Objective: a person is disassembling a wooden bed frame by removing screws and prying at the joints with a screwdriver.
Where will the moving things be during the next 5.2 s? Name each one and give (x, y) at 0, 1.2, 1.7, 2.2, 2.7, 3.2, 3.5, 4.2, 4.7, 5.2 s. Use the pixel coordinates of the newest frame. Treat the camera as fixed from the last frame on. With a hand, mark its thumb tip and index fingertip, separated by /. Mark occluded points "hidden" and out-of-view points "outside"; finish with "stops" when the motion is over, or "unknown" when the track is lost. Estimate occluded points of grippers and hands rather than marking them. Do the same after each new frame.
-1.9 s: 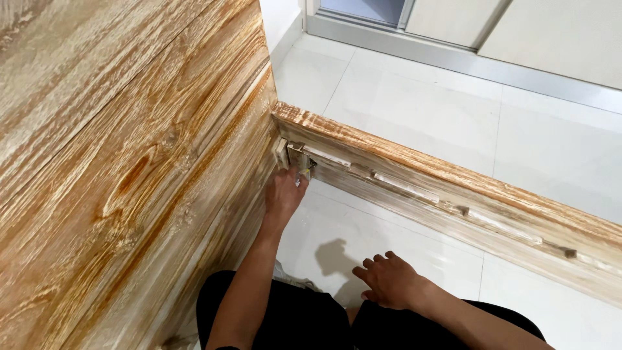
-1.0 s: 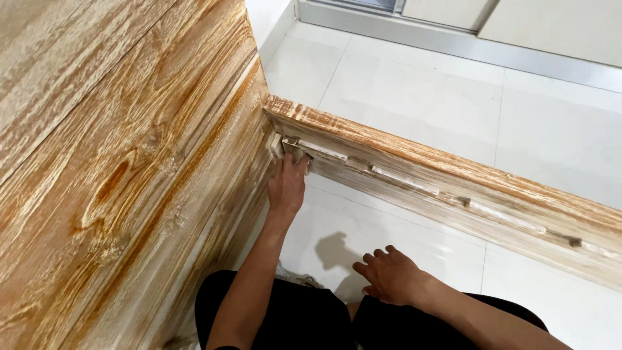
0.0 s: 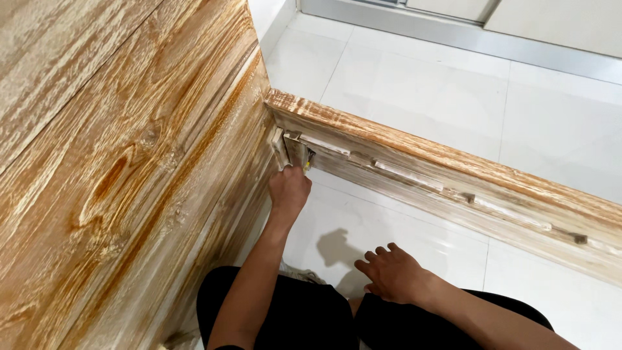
metal wrench with yellow band: (307, 165) (309, 175) (309, 174) (308, 187) (297, 164) (299, 160) (304, 162) (307, 164) stops
left hand: (297, 179)/(296, 174) (314, 187)/(300, 185) (314, 186)/(305, 189) (302, 200)/(296, 194) (293, 170)/(287, 166) (296, 168)/(292, 163) (295, 168)/(295, 164) (304, 177)/(300, 172) (305, 178)/(300, 174) (303, 185)/(298, 177)
right hand: (367, 289)/(362, 267) (368, 288)/(364, 266) (368, 286)/(365, 266) (369, 287)/(365, 265) (368, 286)/(363, 264) (367, 287)/(363, 264) (368, 287)/(362, 264) (361, 334)/(355, 314) (462, 155)/(462, 171) (484, 152)/(474, 169)

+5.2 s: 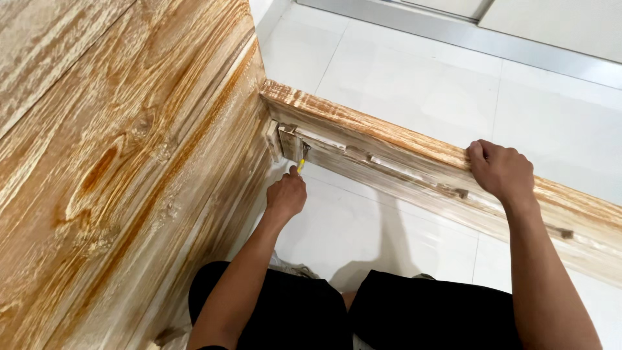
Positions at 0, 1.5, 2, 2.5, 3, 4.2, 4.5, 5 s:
left hand: (299, 180)/(293, 172) (305, 186)/(297, 184) (289, 175)/(278, 177) (289, 164)/(283, 159) (293, 163)/(285, 158) (303, 165)/(291, 165) (305, 164)/(290, 161) (298, 167)/(291, 164)

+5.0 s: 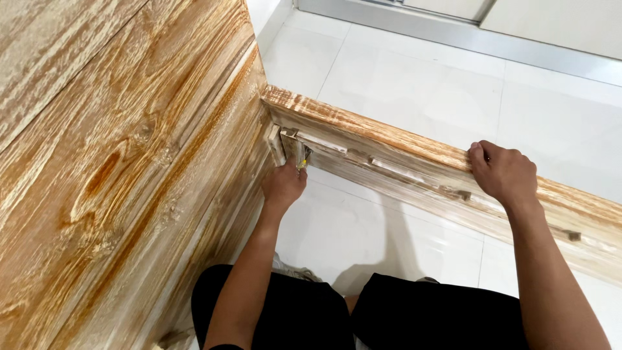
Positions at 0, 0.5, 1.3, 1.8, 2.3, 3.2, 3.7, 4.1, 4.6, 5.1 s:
metal wrench with yellow band: (303, 163) (303, 173) (307, 172) (314, 186) (296, 183) (296, 159) (305, 158) (305, 163) (303, 171) (305, 173)
left hand: (300, 170)/(293, 167) (305, 184)/(294, 189) (310, 182)/(302, 183) (300, 193)/(300, 189) (298, 186)/(286, 179) (292, 166)/(289, 156) (297, 166)/(303, 158) (298, 171)/(294, 161) (296, 183)/(295, 177) (303, 186)/(297, 183)

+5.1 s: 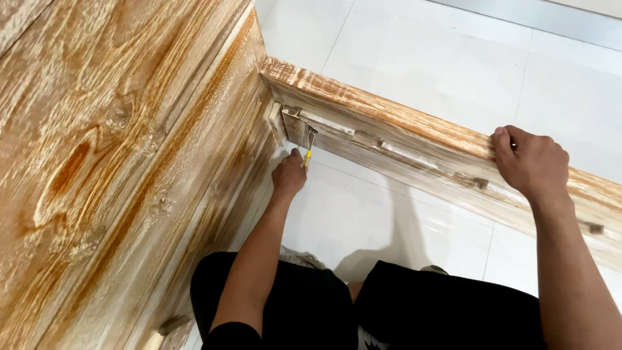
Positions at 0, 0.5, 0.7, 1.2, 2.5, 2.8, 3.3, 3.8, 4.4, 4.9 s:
metal wrench with yellow band: (308, 156) (309, 155) (306, 172) (301, 143) (308, 142) (310, 142) (308, 145) (309, 152) stops
left hand: (305, 170)/(299, 165) (303, 168)/(301, 162) (297, 185)/(296, 176) (297, 152)/(294, 142) (306, 151)/(301, 145) (314, 148)/(302, 146) (300, 151)/(295, 146) (306, 168)/(299, 168) (307, 166)/(302, 164) (310, 163)/(304, 159)

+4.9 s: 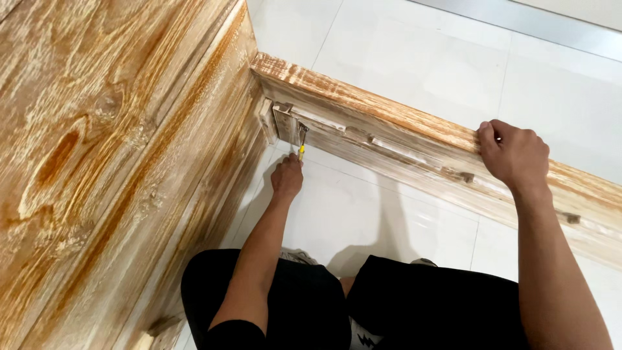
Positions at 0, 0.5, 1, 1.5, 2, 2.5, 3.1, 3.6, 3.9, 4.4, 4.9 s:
metal wrench with yellow band: (301, 150) (300, 151) (299, 160) (292, 153) (290, 140) (291, 141) (295, 138) (300, 153) (303, 150) (304, 173) (290, 141)
left hand: (300, 162)/(294, 158) (300, 166)/(294, 166) (289, 178)/(289, 174) (288, 162)/(280, 162) (292, 153)/(285, 147) (291, 153)/(286, 146) (299, 154)/(291, 141) (297, 170)/(290, 165) (302, 166)/(298, 166) (293, 181)/(288, 176) (285, 145)/(279, 140)

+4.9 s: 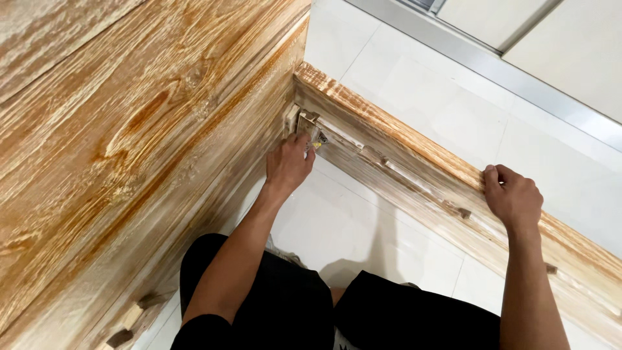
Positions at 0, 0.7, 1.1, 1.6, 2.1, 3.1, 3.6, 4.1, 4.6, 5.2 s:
metal wrench with yellow band: (317, 146) (318, 143) (317, 151) (315, 161) (312, 168) (318, 145) (321, 145) (316, 157) stops
left hand: (311, 149)/(306, 143) (318, 153)/(316, 147) (313, 159)/(308, 150) (311, 174)/(303, 171) (304, 175)/(302, 172) (312, 150)/(307, 139) (318, 155)/(315, 148) (310, 171)/(305, 166) stops

